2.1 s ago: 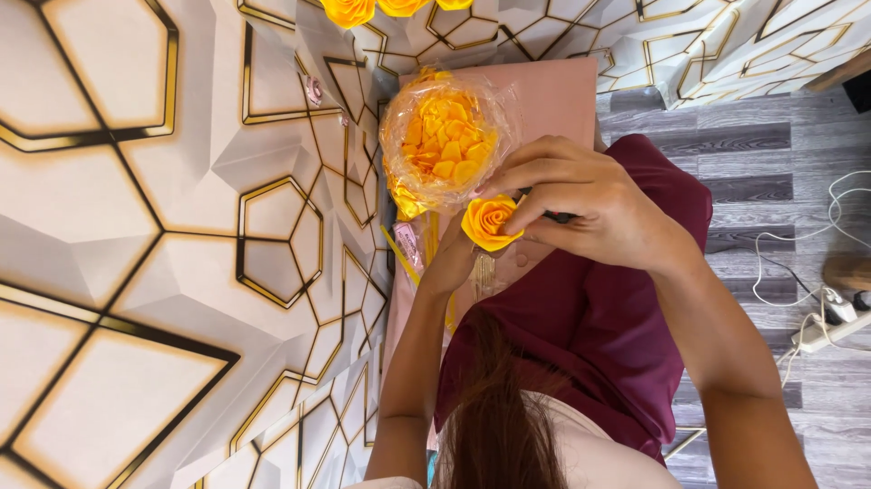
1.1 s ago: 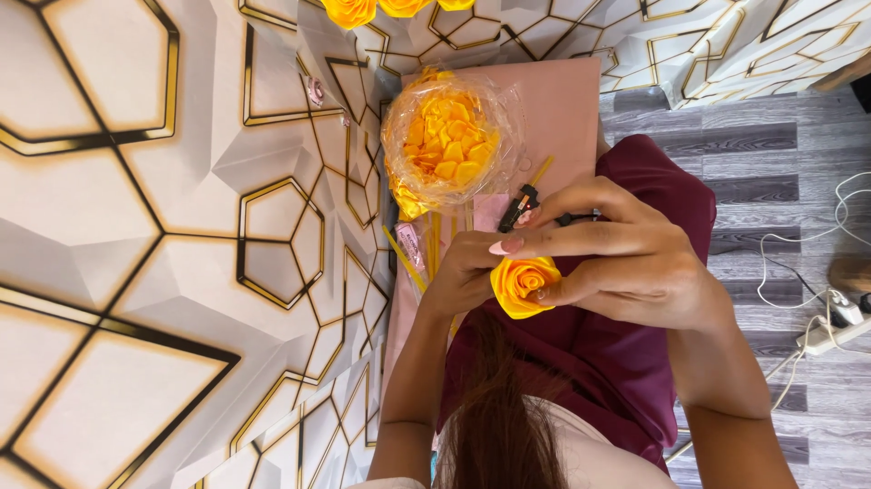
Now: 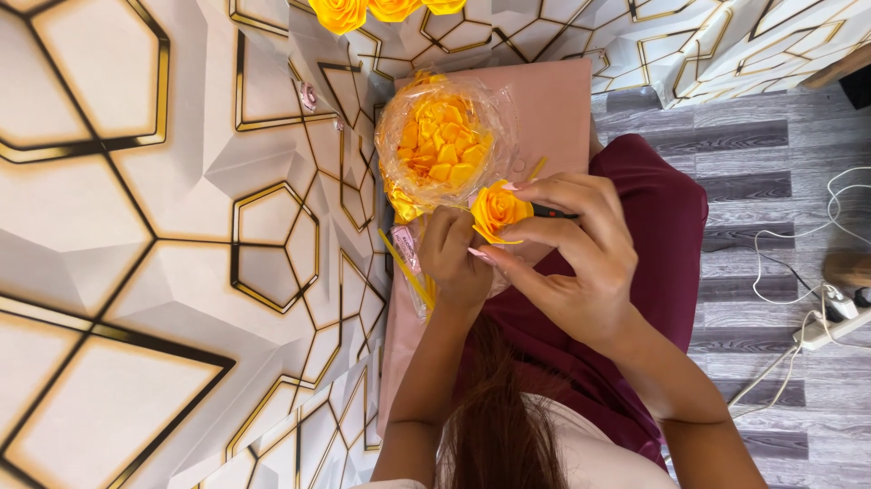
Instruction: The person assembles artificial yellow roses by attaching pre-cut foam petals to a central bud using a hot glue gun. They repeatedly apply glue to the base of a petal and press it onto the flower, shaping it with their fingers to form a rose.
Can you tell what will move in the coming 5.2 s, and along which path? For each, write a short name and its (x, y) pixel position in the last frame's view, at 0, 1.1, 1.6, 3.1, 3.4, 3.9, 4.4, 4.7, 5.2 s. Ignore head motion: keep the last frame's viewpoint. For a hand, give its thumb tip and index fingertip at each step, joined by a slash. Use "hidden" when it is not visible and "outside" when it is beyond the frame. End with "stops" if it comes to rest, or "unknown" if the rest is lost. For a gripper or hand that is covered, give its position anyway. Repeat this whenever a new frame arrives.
yellow artificial rose: (499, 212) (475, 226) (476, 240) (370, 243) (383, 249) (422, 199) (388, 197) (372, 196) (375, 202)
yellow petal: hidden hidden hidden hidden hidden (474, 205) (454, 193) (440, 192) (441, 193)
black hot glue gun: (513, 204) (513, 204) (513, 204) (513, 204) (513, 204) (513, 204) (508, 202) (512, 197) (571, 143)
left hand: (467, 218)/(473, 228) (477, 220)/(466, 225) (486, 228)/(484, 238) (402, 227)/(403, 231) (426, 230)/(412, 233) (456, 204)/(449, 194) (444, 205)/(438, 202) (421, 197)/(420, 196) (424, 199)/(421, 200)
right hand: (477, 249)/(507, 231) (478, 254)/(503, 237) (561, 213)/(584, 205) (456, 165)/(451, 160) (460, 164)/(458, 164) (467, 196)/(462, 194) (517, 224)/(536, 193) (524, 209)/(539, 184) (570, 170)/(587, 168)

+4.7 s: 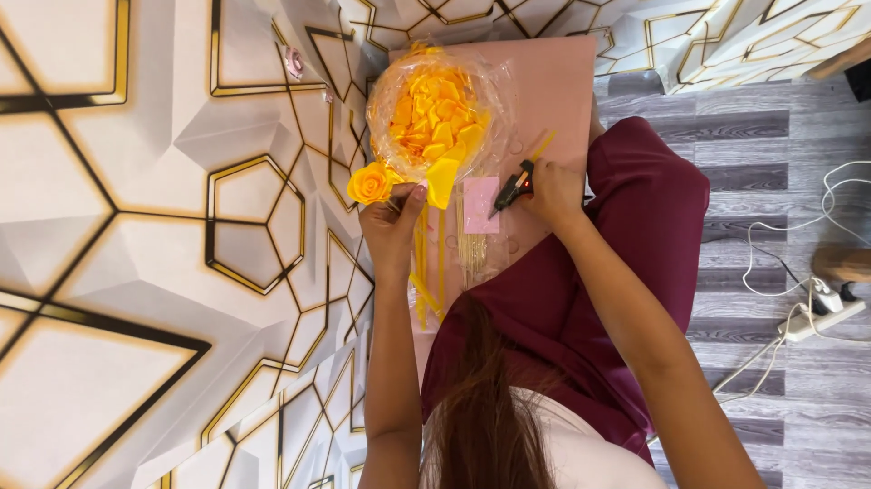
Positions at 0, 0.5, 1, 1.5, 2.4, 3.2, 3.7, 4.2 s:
yellow artificial rose: (370, 185) (374, 192) (398, 190) (400, 193) (388, 191) (388, 196) (394, 199) (399, 205)
yellow petal: (442, 182) (444, 184) (461, 191) (464, 196) (462, 201) (465, 209) (469, 217) (471, 221)
black hot glue gun: (516, 187) (590, 133) (543, 165) (537, 171) (545, 182) (557, 171) (570, 162) (574, 159)
left hand: (422, 187)/(420, 185) (426, 190)/(422, 191) (442, 206)/(439, 209) (450, 204)/(443, 201) (445, 205)/(442, 208) (446, 211)/(448, 208) (451, 220)/(450, 215) (453, 227)/(452, 219)
right hand: (525, 199)/(542, 173) (577, 162)/(595, 160) (544, 178)/(570, 173) (542, 185)/(567, 176) (548, 195)/(576, 179) (559, 185)/(590, 171) (570, 175)/(600, 163) (574, 171)/(603, 160)

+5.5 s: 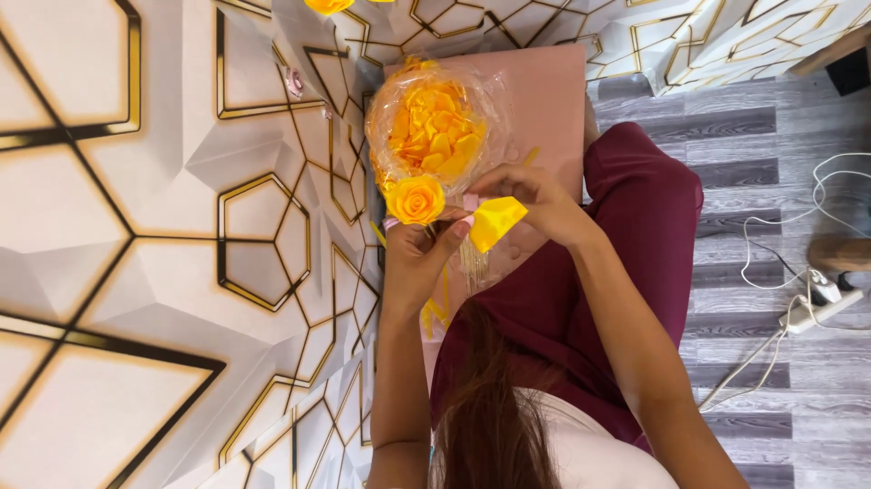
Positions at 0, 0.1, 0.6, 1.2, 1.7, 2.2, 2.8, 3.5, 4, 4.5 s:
yellow artificial rose: (415, 200) (423, 197) (449, 212) (418, 230) (418, 227) (429, 221) (448, 234) (463, 244) (468, 252) (469, 259)
yellow petal: (495, 221) (499, 220) (513, 255) (529, 224) (502, 260) (496, 253) (500, 242) (506, 237) (506, 239) (507, 244)
left hand: (466, 223)/(467, 213) (473, 224)/(473, 213) (493, 245)/(496, 232) (437, 238)/(446, 232) (472, 243)/(464, 245) (462, 232)/(476, 229) (475, 257)/(486, 231) (493, 282)/(487, 233) (492, 250)/(483, 251) (494, 255)/(478, 241)
right hand: (484, 200)/(471, 185) (495, 215)/(476, 196) (519, 251)/(502, 246) (545, 233)/(536, 213) (535, 279)/(514, 244) (523, 276)/(516, 258) (512, 263)/(518, 249) (511, 269)/(517, 255) (516, 267)/(515, 265) (516, 276)/(516, 272)

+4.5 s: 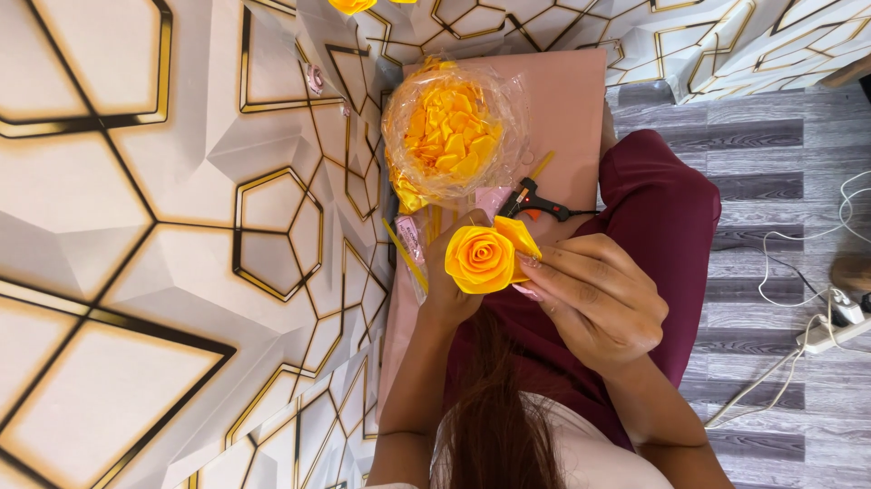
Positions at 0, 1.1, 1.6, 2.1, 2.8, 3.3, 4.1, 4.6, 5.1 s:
yellow artificial rose: (479, 258) (494, 267) (496, 265) (500, 260) (505, 262) (512, 263) (506, 233) (523, 243) (545, 253)
left hand: (504, 255)/(489, 240) (500, 254)/(492, 245) (493, 259)/(492, 248) (494, 255)/(498, 238) (489, 259)/(485, 252) (489, 276)/(494, 253) (497, 239)/(526, 212) (497, 246)/(527, 222) (540, 254)/(539, 257)
right hand: (525, 275)/(524, 271) (540, 248)/(538, 200) (536, 246)/(540, 198) (535, 243)/(539, 196) (552, 243)/(552, 191) (519, 237)/(562, 157) (534, 255)/(530, 247) (543, 261)/(541, 261) (573, 271)/(565, 269)

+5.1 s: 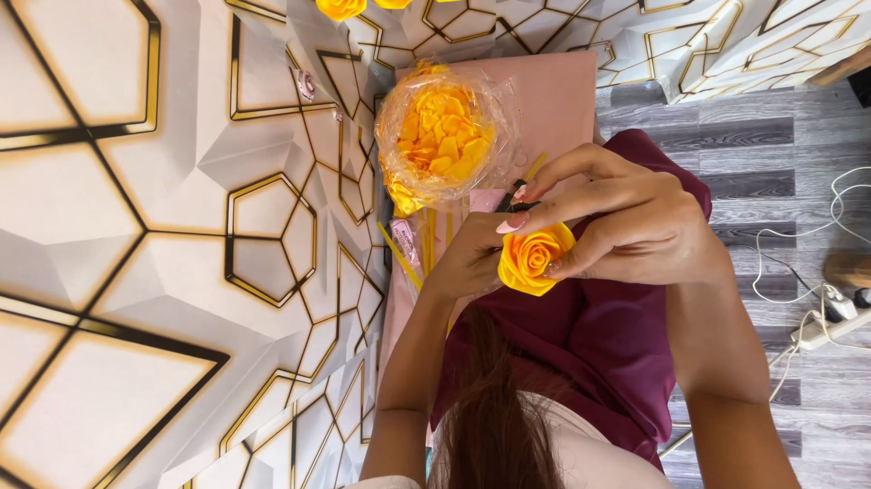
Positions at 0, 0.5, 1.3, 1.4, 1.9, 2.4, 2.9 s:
yellow artificial rose: (535, 255) (536, 256) (524, 225) (514, 194) (507, 178) (494, 187) (464, 184)
left hand: (530, 257)/(530, 259) (534, 265)/(530, 264) (517, 231)/(532, 234) (503, 205)/(516, 212) (487, 198)/(493, 220) (489, 200)/(492, 203) (462, 197)/(468, 196)
right hand: (560, 273)/(553, 271) (563, 275)/(548, 273) (559, 282)/(563, 243) (524, 260)/(535, 217) (477, 203)/(507, 189) (481, 199)/(487, 210) (466, 199)/(469, 185)

